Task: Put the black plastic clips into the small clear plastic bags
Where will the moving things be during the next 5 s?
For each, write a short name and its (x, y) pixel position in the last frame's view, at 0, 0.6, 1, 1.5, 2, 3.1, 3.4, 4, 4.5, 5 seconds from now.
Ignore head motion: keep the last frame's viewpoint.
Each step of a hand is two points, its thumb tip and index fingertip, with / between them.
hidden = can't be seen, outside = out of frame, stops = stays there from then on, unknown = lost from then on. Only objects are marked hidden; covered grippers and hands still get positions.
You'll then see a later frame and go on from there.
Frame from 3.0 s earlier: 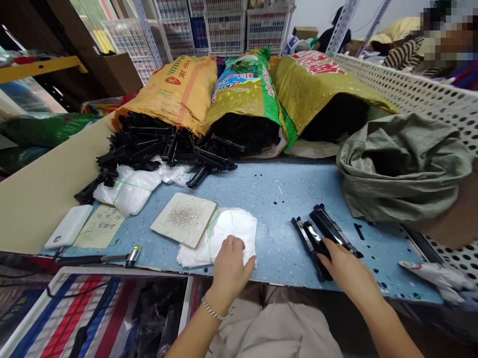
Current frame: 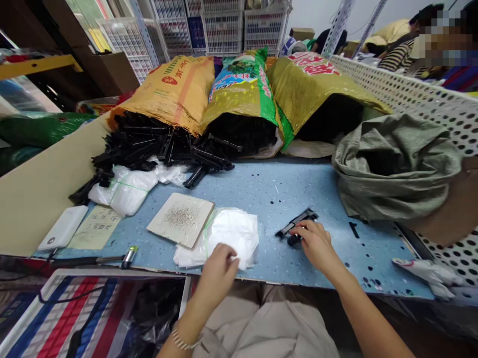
bundle of black plastic clips: (297, 226) (286, 230) (252, 224) (254, 258) (246, 256) hidden hidden hidden hidden hidden
stack of clear plastic bags: (218, 239) (218, 239) (218, 239) (218, 239) (218, 239) (218, 240) (217, 239) (209, 238) (210, 240) (222, 226)
left hand: (236, 259)/(237, 258) (246, 237)/(237, 241) (235, 236)/(225, 237) (224, 245)/(230, 229) (230, 269)/(243, 237) (173, 303)/(182, 294) (190, 250)/(200, 229) (179, 244)/(188, 224) (190, 203)/(194, 192) (239, 195)/(241, 195)
right hand: (306, 238)/(291, 234) (286, 241)/(280, 240) (253, 236)/(248, 239) (263, 270)/(261, 276) (253, 257)/(252, 264) (234, 251)/(224, 239) (227, 255)/(215, 245) (203, 261)/(195, 243) (255, 233)/(250, 236) (276, 211)/(270, 202)

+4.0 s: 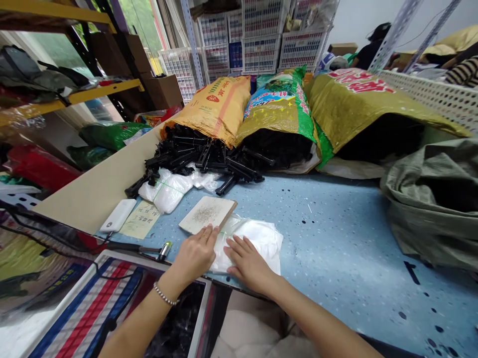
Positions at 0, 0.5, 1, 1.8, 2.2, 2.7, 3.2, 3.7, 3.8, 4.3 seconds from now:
bundle of black plastic clips: hidden hidden (282, 204) (321, 223) (322, 231) (358, 240) stops
bundle of black plastic clips: hidden hidden hidden hidden (305, 248) (358, 243) (331, 240) (342, 239) stops
stack of clear plastic bags: (240, 248) (245, 250) (253, 239) stops
left hand: (210, 248)/(219, 230) (222, 210)/(226, 200) (272, 209)/(272, 209) (299, 228)/(300, 236) (284, 244)/(270, 232) (324, 245)/(309, 226) (300, 228)/(288, 219) (310, 263)/(298, 242) (302, 254)/(293, 235) (298, 216)/(288, 210)
right hand: (229, 270)/(222, 250) (285, 252)/(279, 254) (311, 232)/(304, 222) (306, 253)/(301, 260) (308, 239)/(305, 232) (343, 249)/(330, 248) (313, 275)/(312, 282) (275, 169)/(270, 163) (273, 166)/(270, 164) (308, 221)/(305, 219)

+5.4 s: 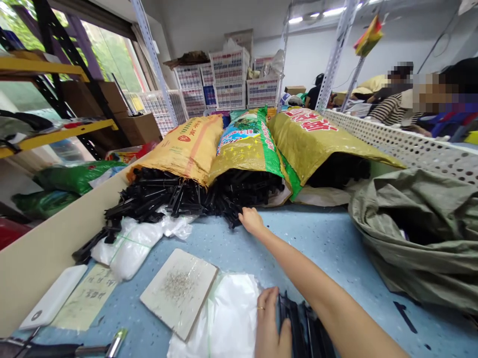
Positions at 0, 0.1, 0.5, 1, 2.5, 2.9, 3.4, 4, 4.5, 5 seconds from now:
bundle of black plastic clips: (323, 336) (323, 336) (323, 336) (323, 336) (323, 336) (323, 336) (346, 314) (353, 309) stops
bundle of black plastic clips: (289, 323) (310, 335) stops
bundle of black plastic clips: hidden (243, 215) (271, 295) (259, 307) (278, 330) (281, 336) (286, 340) (297, 341) (271, 316) (249, 302)
left hand: (284, 324)/(276, 292) (273, 304)/(267, 282) (275, 284)/(274, 273) (260, 286)/(265, 288) (276, 312)/(264, 290) (283, 315)/(270, 292) (287, 315)/(274, 295) (254, 325)/(249, 329) (247, 331)/(236, 332) (243, 334)/(232, 335)
right hand: (241, 212)/(241, 212) (251, 217)/(249, 221) (292, 293)/(285, 277) (279, 349)/(281, 344) (295, 304)/(295, 326) outside (341, 322)/(340, 298) outside/(292, 357) (277, 346)/(264, 335) (255, 325)/(249, 323)

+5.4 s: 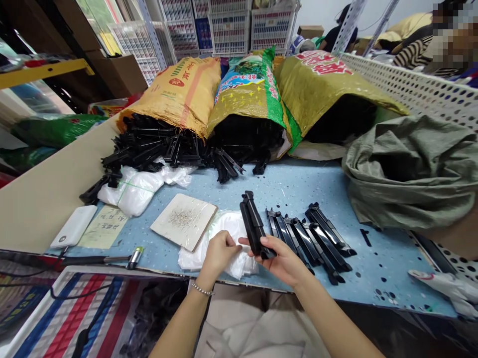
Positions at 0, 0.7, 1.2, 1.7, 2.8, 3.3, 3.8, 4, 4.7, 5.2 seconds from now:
bundle of black plastic clips: (255, 226) (261, 247) (246, 263) (245, 252) hidden hidden hidden hidden hidden hidden
small clear plastic bag: (239, 253) (235, 242) (233, 243) (239, 241) hidden hidden hidden hidden hidden hidden
small clear plastic bag: hidden hidden hidden hidden (237, 247) (230, 241) (230, 245) (236, 249) (244, 252) (250, 259)
left hand: (240, 247)/(232, 248) (218, 246)/(229, 226) (233, 278)/(249, 252) (235, 283)/(252, 253) (247, 279)/(230, 257) (239, 249)/(226, 239) (225, 238)/(226, 238) (227, 238)/(233, 233) (234, 236)/(235, 241) (243, 243)/(234, 252)
right hand: (259, 241)/(252, 240) (268, 260)/(252, 263) (258, 259)/(250, 279) (256, 254)/(249, 273) (235, 218)/(237, 219) (229, 231)/(230, 228) (239, 240)/(233, 238) (237, 246)/(234, 239) (246, 237)/(248, 243) (245, 247)/(245, 249)

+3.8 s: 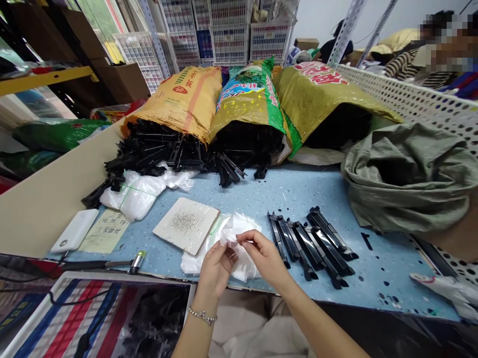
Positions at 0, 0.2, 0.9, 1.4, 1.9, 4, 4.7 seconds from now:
bundle of black plastic clips: (294, 245) (294, 245) (294, 245) (294, 245) (294, 245) (297, 252) (289, 253)
small clear plastic bag: (235, 249) (240, 252) (248, 255) (254, 262) (258, 249) hidden hidden
left hand: (229, 241)/(230, 241) (231, 241)/(237, 236) (238, 239)/(238, 245) (247, 246)/(238, 256) (236, 246)/(243, 247) (161, 335)/(171, 324) (241, 249)/(235, 254)
right hand: (243, 244)/(237, 241) (240, 250)/(238, 242) (250, 240)/(252, 246) (249, 250)/(249, 252) (270, 247)/(270, 252) (309, 258)/(305, 246) (291, 259)/(284, 261)

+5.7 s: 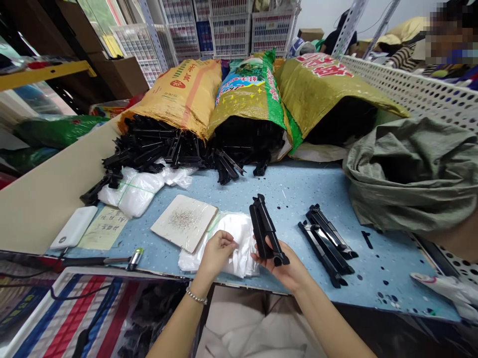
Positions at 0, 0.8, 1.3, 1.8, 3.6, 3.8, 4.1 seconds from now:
bundle of black plastic clips: (326, 253) (326, 253) (326, 253) (326, 253) (326, 253) (326, 253) (309, 250)
bundle of black plastic clips: (267, 231) (256, 223) (265, 225) (270, 225) hidden hidden hidden
left hand: (238, 245)/(232, 243) (213, 244)/(223, 242) (238, 244)/(235, 232) (237, 245)/(238, 252) unknown
right hand: (266, 239)/(260, 241) (255, 232)/(251, 234) (264, 233)/(259, 235) (271, 233)/(266, 236) (305, 260)/(298, 248) (342, 264)/(337, 251) (320, 262)/(319, 253)

